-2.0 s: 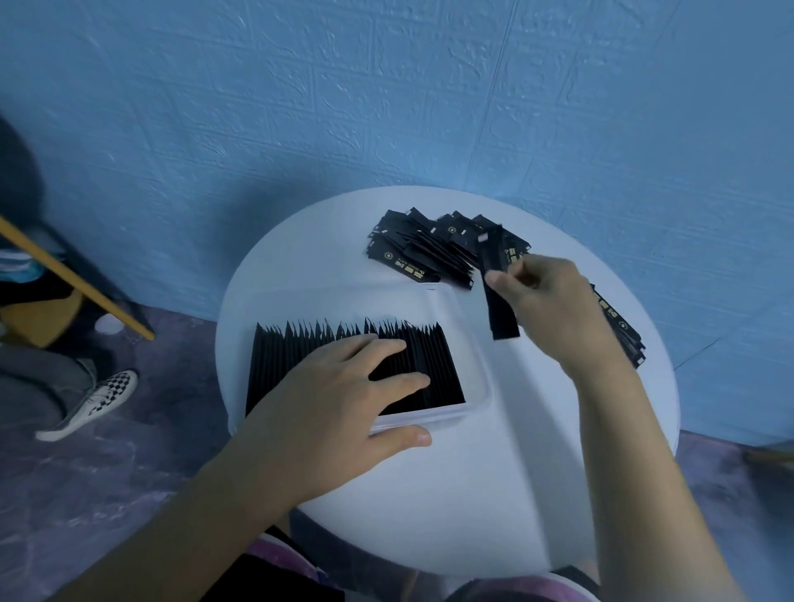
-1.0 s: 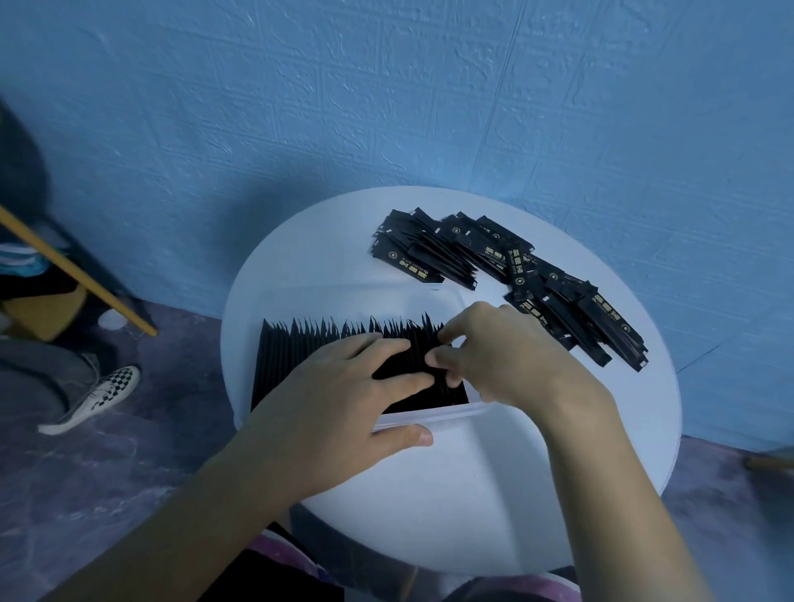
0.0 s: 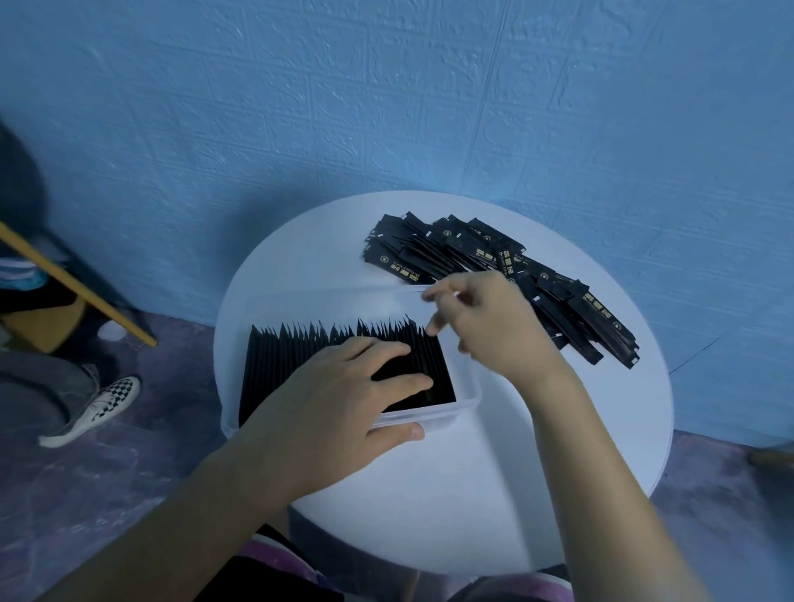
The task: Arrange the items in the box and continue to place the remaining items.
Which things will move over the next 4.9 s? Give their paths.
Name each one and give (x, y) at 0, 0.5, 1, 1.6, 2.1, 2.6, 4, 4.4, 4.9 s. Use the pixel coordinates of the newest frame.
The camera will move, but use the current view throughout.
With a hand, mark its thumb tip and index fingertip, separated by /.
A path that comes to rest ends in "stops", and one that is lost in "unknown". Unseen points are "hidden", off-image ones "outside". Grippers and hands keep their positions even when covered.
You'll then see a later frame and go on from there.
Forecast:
clear plastic box of black packets: (351, 360) (348, 358) (348, 358) (348, 359) (347, 359) (349, 361) (322, 363) (327, 362) (337, 361)
black sachet with gold print: hidden (432, 264) (460, 274) (428, 348) (427, 352) (434, 367) (413, 366) (413, 366) hidden
black sachet with gold print: hidden hidden (385, 309) (385, 309) (385, 309) (385, 309) (453, 313) (475, 284) (421, 340)
left hand: (420, 422)/(425, 377) (418, 422)/(426, 377) (418, 420)/(424, 377) (416, 419)/(422, 379) (414, 419)/(424, 380) (415, 424)/(430, 375) (396, 424)/(403, 391) (398, 422)/(411, 382) (410, 417)/(417, 378)
right hand: (443, 293)/(422, 299) (443, 281)/(440, 263) (480, 279)/(471, 272) (438, 355)/(431, 340) (434, 353)/(437, 342) (446, 355)/(428, 351) (460, 316)/(457, 300) (479, 284)/(486, 290) (425, 338)/(421, 327)

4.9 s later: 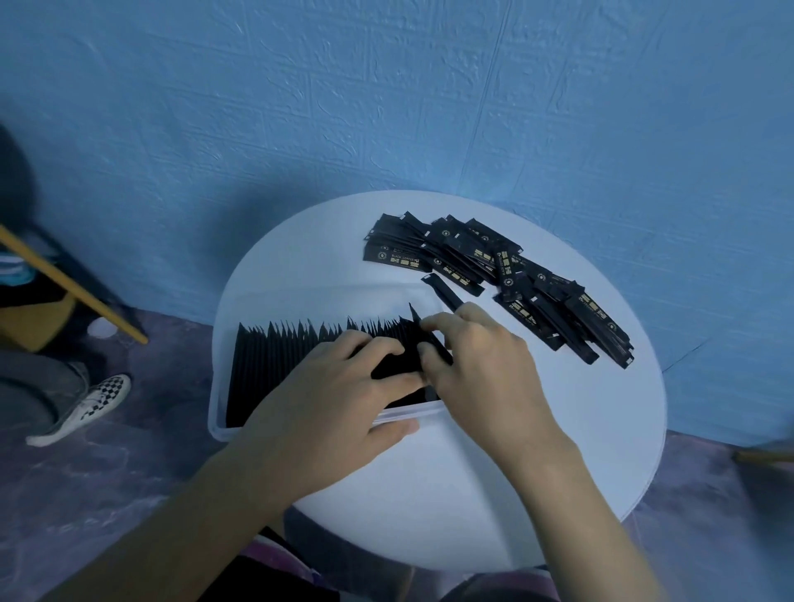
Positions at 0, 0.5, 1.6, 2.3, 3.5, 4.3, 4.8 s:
black sachet with gold print: (445, 294) (445, 294) (447, 293) hidden (442, 307) (422, 333) (428, 331)
right hand: (426, 337)/(421, 327) (441, 332)/(426, 311) (456, 293)/(446, 296) (450, 285)/(451, 277) (422, 306)/(439, 309) (417, 328)/(423, 307) (428, 333)/(424, 315)

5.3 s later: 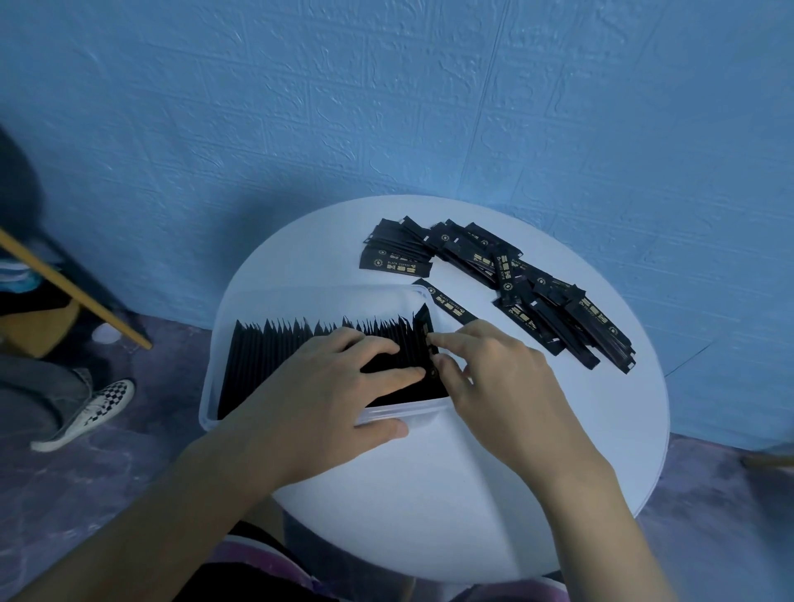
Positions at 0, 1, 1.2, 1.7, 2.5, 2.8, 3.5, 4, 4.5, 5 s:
clear plastic box of black packets: (330, 356) (328, 356) (327, 356) (327, 355) (342, 349) (352, 345) (371, 350) (371, 352) (381, 356) (384, 362)
black sachet with gold print: (445, 303) (445, 303) (445, 303) (445, 303) (428, 280) (423, 267) (312, 337) (272, 343) (281, 355) hidden
left hand: (403, 417)/(414, 365) (416, 416)/(416, 350) (417, 417)/(416, 353) (405, 417)/(404, 362) (402, 414)/(408, 361) (375, 387)/(372, 329) (304, 390)/(277, 314) (286, 406)/(277, 344) (302, 419)/(295, 377) (310, 425)/(295, 398)
right hand: (439, 350)/(425, 331) (434, 370)/(421, 353) (425, 374)/(423, 362) (421, 363)/(418, 368) (428, 283)/(427, 286) (410, 279)/(414, 273) (312, 357)/(342, 353) (284, 344)/(282, 351) (295, 350)/(285, 321) (375, 271)/(363, 269)

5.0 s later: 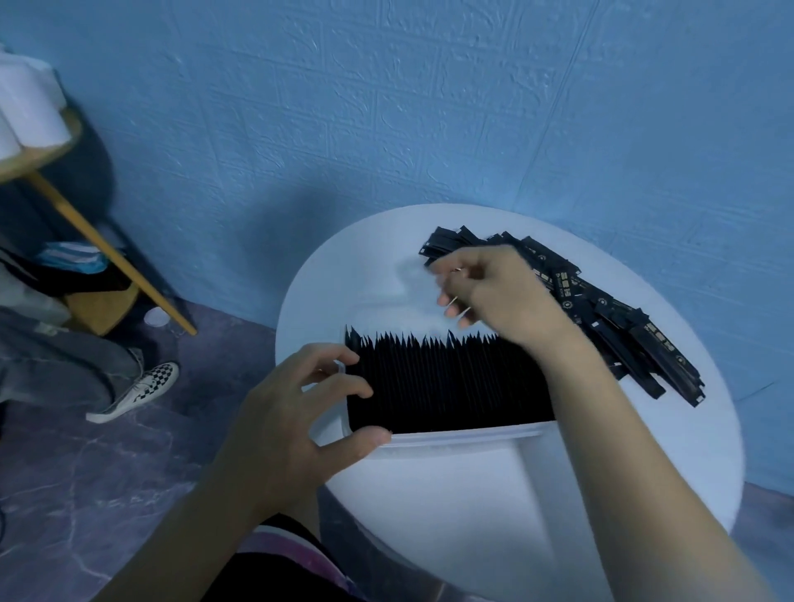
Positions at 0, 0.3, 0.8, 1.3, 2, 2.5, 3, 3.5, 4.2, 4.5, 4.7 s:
clear plastic box of black packets: (450, 372) (447, 367) (477, 377) (480, 382) stops
small bunch of black sachets: hidden hidden (594, 338) (606, 364) (446, 362) (407, 372) (397, 370) (394, 368) (393, 367) hidden hidden
left hand: (382, 429)/(363, 400) (373, 416)/(362, 391) (403, 417)/(391, 392) (406, 423)/(394, 398) (408, 431)/(395, 398) (405, 431)/(393, 393) (408, 429)/(404, 388) (402, 425)/(401, 381) (408, 439)/(406, 385) (410, 438)/(401, 391) (412, 435)/(401, 392)
right hand: (444, 281)/(432, 277) (563, 281)/(553, 272) (572, 344)/(585, 310) (599, 370)/(598, 349) (417, 369)/(432, 345) (417, 375)/(412, 351) (402, 361)/(396, 328) (401, 371)/(396, 328) (402, 362)/(389, 331) (436, 354)/(419, 324) (523, 321)/(506, 304)

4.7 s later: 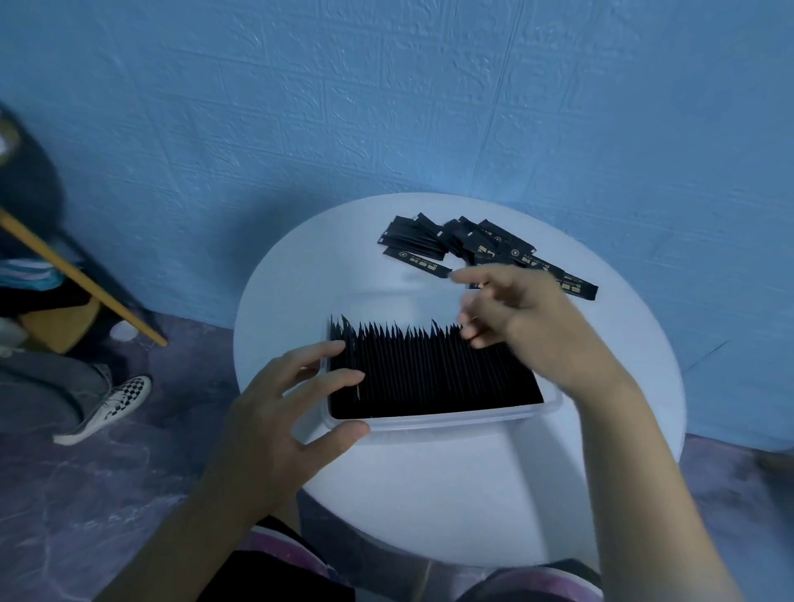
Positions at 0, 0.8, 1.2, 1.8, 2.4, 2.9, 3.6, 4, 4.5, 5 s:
black sachet with gold print: (538, 323) (545, 325) (543, 325) (374, 350) (357, 351) (351, 356) (364, 364) (352, 363) stops
right hand: (468, 297)/(451, 282) (529, 334)/(535, 323) (555, 320)/(546, 315) (381, 335)/(393, 349) (363, 340)/(360, 311) (359, 345)/(351, 315) (455, 309)/(439, 294) (500, 326)/(500, 314) (508, 327)/(512, 323) (521, 316)/(524, 318)

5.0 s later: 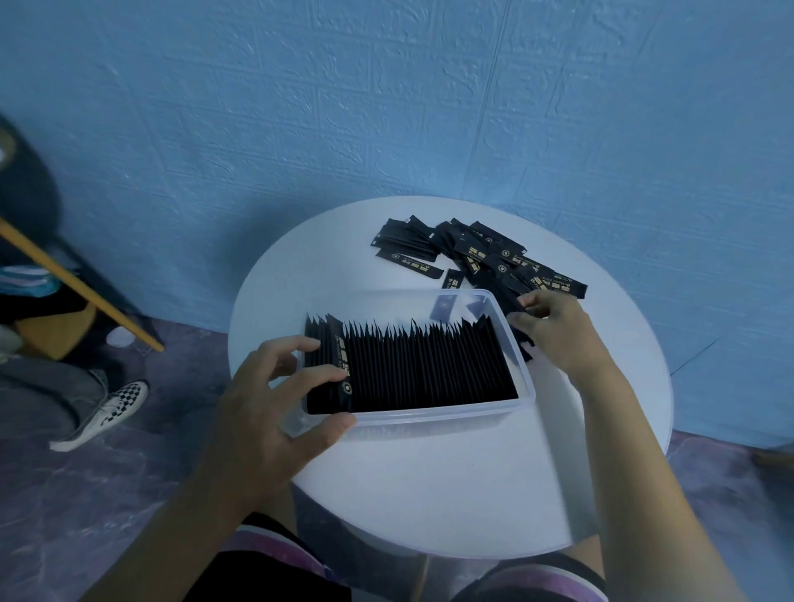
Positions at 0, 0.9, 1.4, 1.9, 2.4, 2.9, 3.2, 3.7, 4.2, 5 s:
black sachet with gold print: (515, 317) (356, 349) (356, 356) (356, 361) (354, 364) (354, 362) (353, 363) (353, 363) hidden hidden
left hand: (350, 403)/(338, 374) (354, 413)/(343, 362) (354, 411)/(345, 365) (347, 411)/(334, 369) (349, 410)/(331, 371) (349, 410)/(333, 371) (349, 411)/(331, 371) (350, 413)/(342, 365) (353, 417)/(356, 372) (354, 417)/(355, 380)
right hand: (510, 315)/(513, 316) (362, 349)/(360, 333) (347, 336)/(343, 303) (348, 351)/(348, 314) (349, 358)/(355, 320) (356, 370)/(355, 339) (351, 370)/(350, 335) (367, 369)/(360, 341) (396, 342)/(378, 329) (502, 321)/(509, 328)

